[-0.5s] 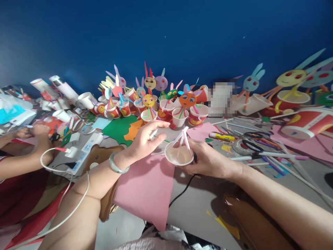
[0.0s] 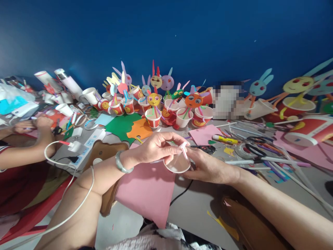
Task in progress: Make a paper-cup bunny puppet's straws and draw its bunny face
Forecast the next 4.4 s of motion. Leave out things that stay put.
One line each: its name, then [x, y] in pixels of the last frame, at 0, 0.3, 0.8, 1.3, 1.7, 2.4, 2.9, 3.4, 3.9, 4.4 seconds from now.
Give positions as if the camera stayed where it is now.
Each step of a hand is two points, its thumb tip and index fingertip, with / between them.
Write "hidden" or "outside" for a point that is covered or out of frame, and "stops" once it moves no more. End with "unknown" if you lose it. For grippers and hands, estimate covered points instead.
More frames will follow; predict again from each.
red paper cup with attached straws: [177, 160] [174, 159] [176, 160] [180, 162] [182, 164] [181, 164] [183, 167] [180, 164] [177, 160] [176, 157]
left hand: [184, 150]/[186, 146] [184, 140]/[180, 140] [188, 141]/[182, 141] [192, 153]/[186, 151] [193, 155]/[186, 153] [190, 148]/[187, 146] [189, 148]/[185, 148] [190, 149]/[183, 143] [187, 145]/[181, 143] [185, 142]/[179, 142]
right hand: [181, 172]/[173, 159] [179, 168]/[175, 150] [178, 173]/[180, 149] [190, 150]/[193, 153] [194, 150]/[195, 155] [192, 149]/[191, 154] [189, 146]/[191, 154] [188, 144]/[189, 145] [177, 181]/[171, 147] [175, 167]/[175, 155]

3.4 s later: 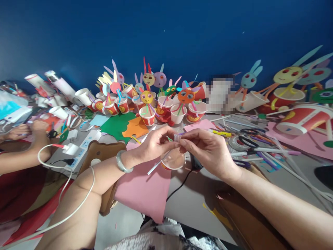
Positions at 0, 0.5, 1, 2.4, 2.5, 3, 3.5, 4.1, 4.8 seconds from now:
red paper cup with attached straws: [173, 159] [170, 156] [170, 153] [168, 153] stops
left hand: [182, 144]/[176, 139] [178, 140]/[174, 139] [177, 137]/[172, 138] [175, 137]/[168, 142] [174, 136]/[169, 141] [175, 133]/[172, 135] [173, 133]/[174, 129] [171, 130]/[169, 131] [168, 128]/[165, 130]
right hand: [179, 140]/[181, 141] [171, 176]/[165, 143] [169, 163]/[170, 151] [168, 163]/[171, 152] [168, 163]/[171, 151] [168, 162]/[165, 145] [166, 161]/[166, 146] [166, 159]/[168, 144] [166, 161]/[166, 139]

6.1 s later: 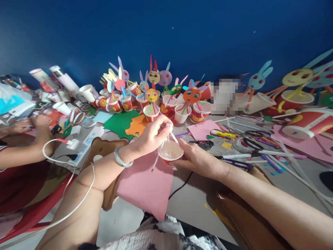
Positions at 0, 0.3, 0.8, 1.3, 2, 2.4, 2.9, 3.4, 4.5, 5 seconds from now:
red paper cup with attached straws: [171, 151] [171, 151] [170, 152] [169, 153] [170, 153] [171, 153] [179, 141] [181, 140] [175, 147] [173, 151]
left hand: [172, 127]/[170, 128] [172, 125]/[169, 127] [171, 125]/[168, 126] [173, 126]/[169, 128] [173, 126]/[171, 127] [176, 126]/[171, 129] [173, 147]/[167, 134] [170, 144]/[169, 145] [178, 133]/[184, 135] [181, 135]/[183, 140]
right hand: [170, 161]/[168, 142] [171, 161]/[170, 145] [184, 152]/[188, 155] [194, 153]/[187, 156] [178, 147]/[178, 146] [178, 144]/[179, 147] [189, 133]/[190, 136] [189, 134]/[188, 136] [185, 140]/[186, 144] [183, 139]/[187, 147]

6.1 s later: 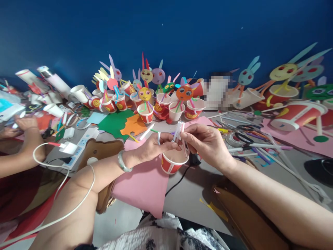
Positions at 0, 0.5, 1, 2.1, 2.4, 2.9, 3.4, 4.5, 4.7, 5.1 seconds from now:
left hand: [180, 144]/[181, 147] [183, 146]/[182, 149] [181, 146]/[179, 150] [181, 143]/[172, 144] [182, 143]/[173, 145] [180, 140]/[172, 145] [180, 141]/[172, 145] [178, 140]/[175, 147] [179, 139]/[177, 148] [180, 138]/[177, 149]

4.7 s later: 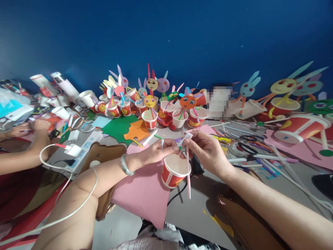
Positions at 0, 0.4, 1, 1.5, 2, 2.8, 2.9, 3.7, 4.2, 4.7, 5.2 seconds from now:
red paper cup with attached straws: [175, 170] [175, 171] [174, 169] [174, 172] [173, 172] [171, 171] [170, 171] [164, 146] [163, 153] [167, 152] [169, 154]
left hand: [183, 146]/[180, 155] [184, 145]/[180, 156] [184, 145]/[181, 156] [184, 147]/[179, 158] [186, 148]/[179, 158] [188, 162]/[184, 158] [189, 163]/[185, 162] [168, 131]/[165, 133] [173, 144]/[171, 144] [177, 142]/[173, 145] [177, 146]/[174, 147]
right hand: [184, 139]/[185, 141] [184, 139]/[185, 140] [183, 139]/[185, 139] [183, 141]/[184, 140] [182, 141]/[184, 141] [180, 145]/[181, 145] [179, 148]/[179, 146] [174, 148]/[175, 147] [178, 153]/[175, 156] [179, 143]/[184, 145] [177, 146]/[182, 148]

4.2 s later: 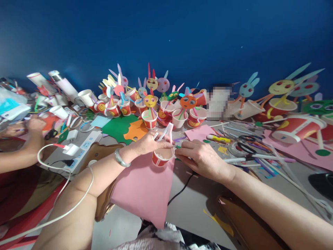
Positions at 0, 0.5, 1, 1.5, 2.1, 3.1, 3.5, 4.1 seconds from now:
red paper cup with attached straws: [163, 153] [168, 152] [169, 154] [169, 153] [174, 145] [182, 137] [176, 148] [170, 157]
left hand: [174, 144]/[171, 144] [178, 143]/[174, 145] [178, 146]/[175, 147] [179, 145]/[174, 145] [174, 134]/[174, 137] [166, 140]/[172, 128] [172, 138]/[171, 132] [176, 140]/[171, 134]
right hand: [179, 154]/[176, 157] [179, 143]/[185, 145] [177, 146]/[183, 148] [178, 144]/[183, 149] [183, 135]/[183, 141] [187, 130]/[190, 132] [178, 140]/[186, 143] [172, 149]/[174, 150]

